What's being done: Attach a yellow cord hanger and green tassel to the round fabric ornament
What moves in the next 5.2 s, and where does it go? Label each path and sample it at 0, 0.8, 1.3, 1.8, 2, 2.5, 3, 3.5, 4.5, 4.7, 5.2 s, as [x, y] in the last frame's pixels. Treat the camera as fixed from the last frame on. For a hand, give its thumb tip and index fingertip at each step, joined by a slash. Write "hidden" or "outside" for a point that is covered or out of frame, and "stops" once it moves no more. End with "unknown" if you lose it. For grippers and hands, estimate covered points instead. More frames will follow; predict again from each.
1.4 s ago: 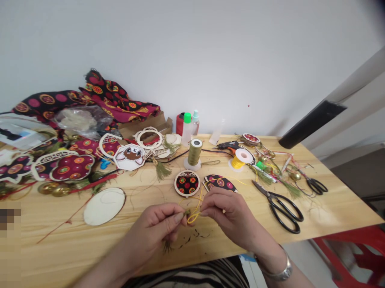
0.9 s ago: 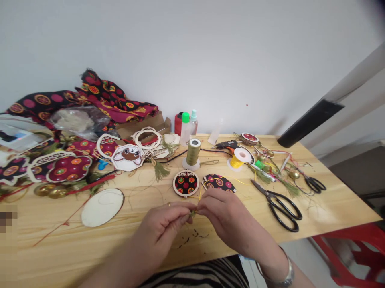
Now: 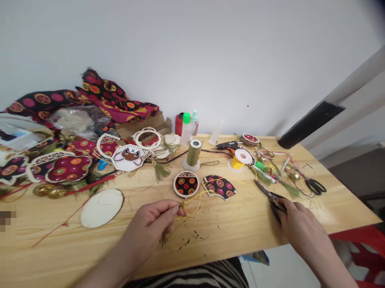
large black scissors: [274, 202] [244, 239] [220, 236] [221, 234] [247, 225] [272, 203] stops
green tassel: [172, 222] [173, 224] [174, 229] [175, 230] [172, 226] [173, 226] [182, 232] [181, 231] [182, 227] stops
left hand: [180, 205]/[184, 214] [183, 204]/[185, 211] [186, 211]/[189, 221] [187, 213]/[190, 223] [183, 209]/[186, 219] [183, 205]/[186, 215] [193, 210]/[195, 219] [193, 211]/[197, 217] [192, 208]/[194, 213] stops
right hand: [281, 208]/[280, 202] [241, 267]/[230, 236] [210, 244]/[210, 248] [208, 244]/[216, 254] [234, 223]/[245, 228] [276, 208]/[282, 218] [199, 211]/[197, 200] [201, 204]/[203, 205] [201, 208]/[204, 210] [209, 205]/[216, 213] [199, 213]/[202, 204]

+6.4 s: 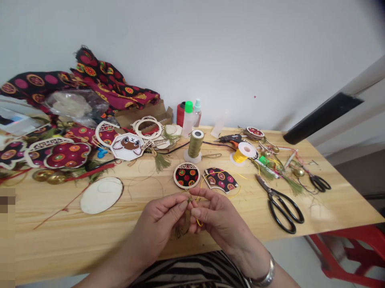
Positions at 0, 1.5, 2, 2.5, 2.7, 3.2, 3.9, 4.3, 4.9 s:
green tassel: [185, 214] [183, 211] [187, 206] [188, 204] stops
left hand: [193, 203]/[199, 211] [189, 200]/[194, 205] [188, 203]/[194, 208] [188, 204]/[195, 208] [187, 205]/[197, 207] [186, 205]/[194, 204] [184, 206]/[194, 205] [183, 206]/[193, 205] [182, 205]/[192, 203]
right hand: [191, 213]/[191, 194] [198, 208]/[193, 214] [196, 207]/[192, 215] [193, 211]/[196, 191] [193, 211]/[196, 192] [194, 213]/[196, 200] [199, 210]/[195, 212] [198, 209]/[196, 215] [200, 210]/[198, 216]

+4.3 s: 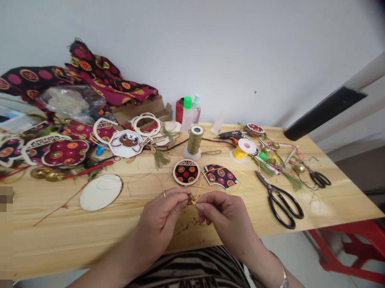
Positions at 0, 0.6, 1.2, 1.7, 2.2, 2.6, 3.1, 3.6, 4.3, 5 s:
green tassel: [189, 199] [189, 198] [190, 199] [189, 200] [191, 203] [192, 206] [192, 210] hidden hidden [192, 217]
yellow cord: [194, 201] [195, 200] [196, 200] [195, 200] [195, 199] [192, 198] [194, 201] [194, 202] [198, 209] [196, 208]
left hand: [182, 202]/[192, 201] [181, 201]/[191, 199] [181, 203]/[191, 200] [181, 202]/[192, 201] [181, 204]/[193, 203] [183, 207]/[197, 212] [186, 210]/[200, 222] [186, 213]/[200, 225] [185, 218]/[200, 225] [194, 214]/[199, 232]
right hand: [197, 205]/[195, 211] [199, 206]/[197, 212] [199, 205]/[197, 211] [200, 205]/[197, 212] [198, 204]/[195, 208] [194, 209]/[191, 198] [192, 211]/[191, 204] [191, 214]/[192, 206] [193, 204]/[196, 206] [195, 196]/[197, 203]

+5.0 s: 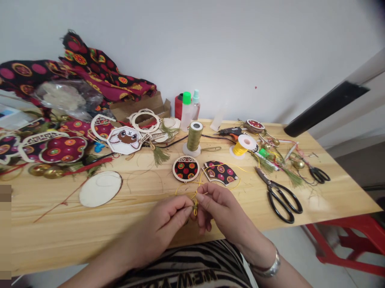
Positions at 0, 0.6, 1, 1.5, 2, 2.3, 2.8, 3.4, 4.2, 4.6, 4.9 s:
green tassel: [191, 213] [183, 220] [181, 222] [180, 219] [180, 218] [180, 220] [191, 207] [193, 206] [194, 208] [192, 204] [190, 204]
left hand: [193, 209]/[199, 227] [193, 203]/[193, 212] [192, 204]/[193, 212] [190, 202]/[191, 211] [191, 201]/[194, 210] [190, 204]/[194, 212] [191, 203]/[193, 216] [194, 200]/[193, 218] [196, 207]/[196, 218] [195, 202]/[195, 209] [193, 200]/[194, 206]
right hand: [195, 192]/[197, 198] [195, 203]/[195, 210] [195, 206]/[190, 211] [197, 211]/[185, 209] [195, 209]/[185, 208] [200, 202]/[194, 212] [197, 196]/[199, 208] [198, 201]/[197, 213] [200, 203]/[199, 212] [204, 197]/[198, 201] [201, 202]/[199, 207]

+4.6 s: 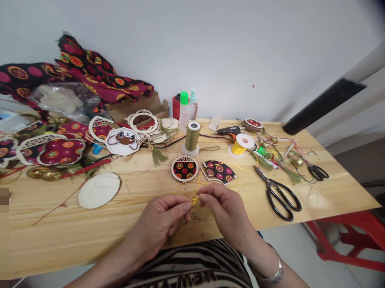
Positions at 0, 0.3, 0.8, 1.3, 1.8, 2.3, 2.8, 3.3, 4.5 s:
green tassel: [190, 204] [188, 204] [189, 205] [190, 205] [190, 205] [186, 207] [182, 216] [183, 215] [185, 210]
left hand: [193, 201]/[194, 209] [191, 200]/[192, 205] [191, 203]/[194, 205] [189, 208]/[197, 206] [191, 206]/[198, 208] [191, 200]/[193, 212] [191, 201]/[193, 211] stops
right hand: [202, 196]/[197, 200] [199, 201]/[198, 206] [197, 202]/[191, 205] [196, 201]/[191, 203] [199, 201]/[194, 208] [201, 195]/[199, 199] [196, 200]/[197, 202] [197, 199]/[199, 207] [201, 197]/[202, 204]

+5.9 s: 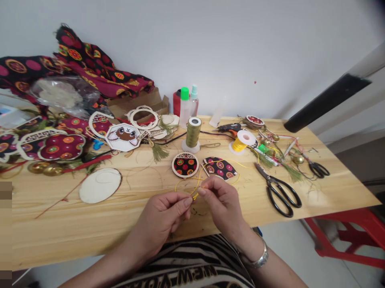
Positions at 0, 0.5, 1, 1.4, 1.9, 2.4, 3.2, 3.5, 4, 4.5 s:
green tassel: [188, 203] [190, 202] [190, 200] [190, 199] [190, 202] [191, 203] [204, 186] [222, 180] [191, 195] [191, 192]
left hand: [192, 198]/[193, 209] [193, 198]/[198, 197] [193, 198]/[195, 208] [193, 199]/[193, 213] [193, 198]/[195, 207] [194, 200]/[194, 215] [171, 194]/[178, 191] [136, 171]/[142, 166] [194, 182]/[203, 167] [194, 189]/[201, 185]
right hand: [201, 189]/[204, 197] [201, 189]/[204, 197] [201, 190]/[204, 199] [201, 189]/[205, 198] [208, 186]/[202, 177] [197, 200]/[189, 201] [228, 173]/[223, 179] [238, 168]/[232, 174] [203, 183]/[197, 193] [200, 181]/[195, 188]

